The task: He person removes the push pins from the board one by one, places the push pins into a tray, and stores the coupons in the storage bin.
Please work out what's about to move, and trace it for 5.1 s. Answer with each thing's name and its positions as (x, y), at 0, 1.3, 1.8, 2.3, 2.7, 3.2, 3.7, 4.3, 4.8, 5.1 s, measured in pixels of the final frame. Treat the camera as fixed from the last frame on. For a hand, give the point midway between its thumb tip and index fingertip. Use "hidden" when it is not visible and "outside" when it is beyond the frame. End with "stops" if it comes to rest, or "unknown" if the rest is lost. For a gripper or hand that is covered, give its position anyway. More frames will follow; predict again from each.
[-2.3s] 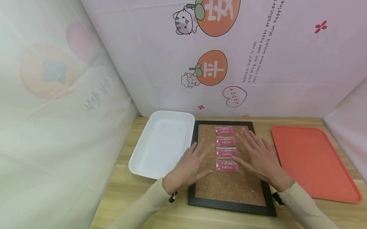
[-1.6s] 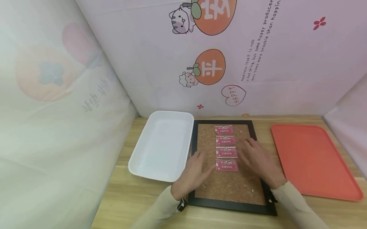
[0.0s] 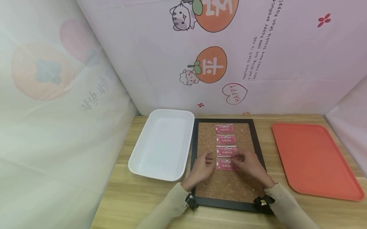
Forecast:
pink coupon: (227, 164) (227, 164) (227, 164) (227, 164) (227, 164) (227, 164) (226, 164) (226, 162) (221, 153) (217, 148)
small push pin: (227, 160) (227, 159) (227, 160) (227, 161) (227, 160) (227, 161) (226, 161) (226, 159) (232, 152) (237, 149)
left hand: (217, 157) (221, 158) (223, 161) (223, 161) (223, 161) (224, 162) (224, 161) (222, 158) (215, 149) (211, 144)
right hand: (235, 159) (232, 160) (232, 161) (233, 162) (232, 162) (232, 162) (231, 162) (232, 160) (235, 153) (240, 151)

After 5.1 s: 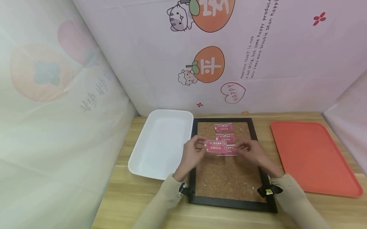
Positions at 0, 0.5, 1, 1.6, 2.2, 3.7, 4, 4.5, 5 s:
pink coupon: (216, 147) (208, 143) (195, 134) (185, 127) (178, 123) (169, 126) stops
small push pin: (236, 148) (244, 146) (255, 143) (268, 142) (277, 142) (294, 146) (297, 147) (296, 150) (295, 151)
left hand: (210, 144) (202, 140) (190, 132) (180, 127) (174, 124) (165, 126) stops
right hand: (239, 150) (249, 147) (258, 145) (271, 142) (281, 141) (299, 146) (301, 147) (302, 149) (300, 150)

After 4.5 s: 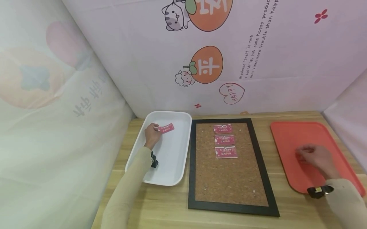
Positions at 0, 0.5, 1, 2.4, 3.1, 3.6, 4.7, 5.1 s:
left hand: (162, 129) (162, 129) (161, 130) (168, 125) (186, 126) (199, 130) (210, 136) (213, 139)
right hand: (303, 150) (301, 151) (299, 152) (290, 142) (281, 138) (273, 137) (255, 139) (249, 142)

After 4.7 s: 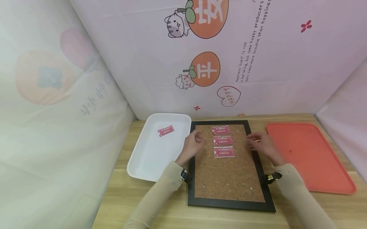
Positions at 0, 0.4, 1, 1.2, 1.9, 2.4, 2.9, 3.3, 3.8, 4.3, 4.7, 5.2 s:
left hand: (208, 136) (212, 139) (215, 142) (217, 142) (219, 143) (221, 144) (220, 142) (219, 146) stops
right hand: (251, 139) (246, 141) (238, 143) (236, 143) (229, 146) (228, 147) stops

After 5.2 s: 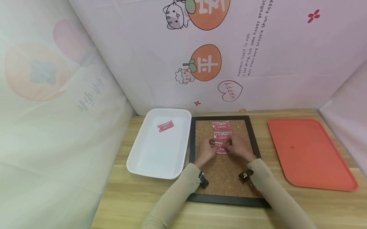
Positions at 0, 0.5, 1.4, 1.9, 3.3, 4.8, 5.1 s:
pink coupon: (223, 148) (223, 148) (223, 147) (222, 141) (197, 125) (170, 129) (169, 130)
small push pin: (223, 144) (222, 144) (226, 142) (232, 137) (254, 134) (282, 143) (284, 146)
left hand: (220, 144) (220, 144) (221, 143) (217, 137) (192, 123) (167, 127) (166, 128)
right hand: (228, 145) (227, 145) (229, 141) (235, 137) (257, 135) (285, 142) (288, 145)

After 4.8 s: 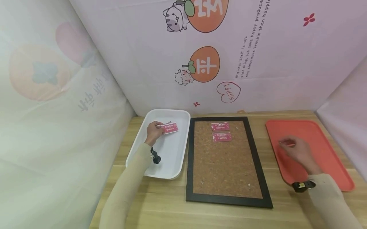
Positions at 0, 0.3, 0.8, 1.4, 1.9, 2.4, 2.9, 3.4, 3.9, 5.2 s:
small push pin: (279, 143) (281, 146) (283, 149) (284, 151) stops
left hand: (166, 128) (165, 129) (164, 130) (165, 131) (166, 128) (172, 123) (178, 120) (189, 120) (200, 122) (214, 129)
right hand: (282, 142) (285, 145) (287, 149) (288, 151) (288, 151) (291, 147) (284, 139) (268, 134) (254, 132) (233, 132)

